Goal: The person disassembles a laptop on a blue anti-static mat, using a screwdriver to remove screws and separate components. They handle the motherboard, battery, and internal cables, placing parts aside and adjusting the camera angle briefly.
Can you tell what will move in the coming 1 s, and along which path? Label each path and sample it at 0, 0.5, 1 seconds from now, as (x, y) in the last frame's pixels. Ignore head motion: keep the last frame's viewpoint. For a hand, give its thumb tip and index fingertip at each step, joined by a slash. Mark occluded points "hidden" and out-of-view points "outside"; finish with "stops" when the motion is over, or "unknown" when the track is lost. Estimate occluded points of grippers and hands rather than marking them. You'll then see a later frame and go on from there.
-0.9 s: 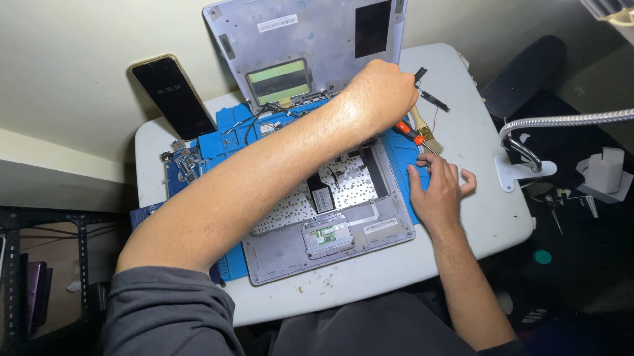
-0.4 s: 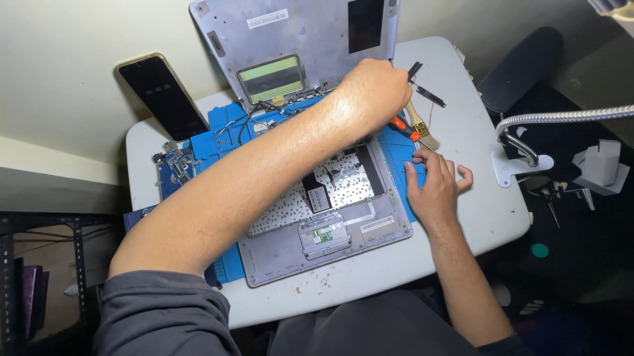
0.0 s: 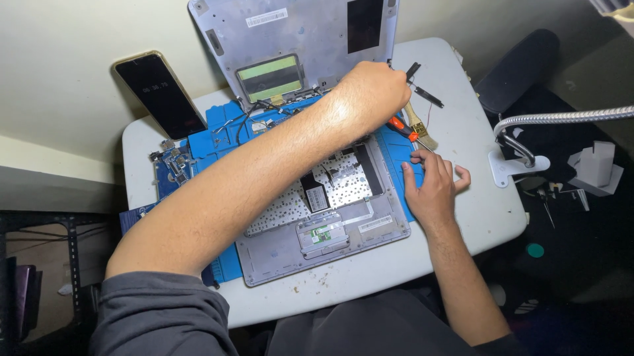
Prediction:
left hand: (371, 100)/(385, 103) (349, 107)/(347, 117) (346, 163)/(336, 162)

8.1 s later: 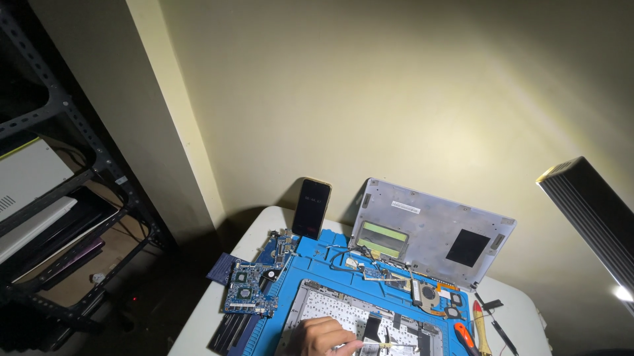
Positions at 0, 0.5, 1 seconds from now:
thin black cable with tape and connector: (384, 345) (382, 339) (361, 312)
left hand: (364, 343)/(357, 340) (359, 342)/(350, 337) (346, 317)/(342, 312)

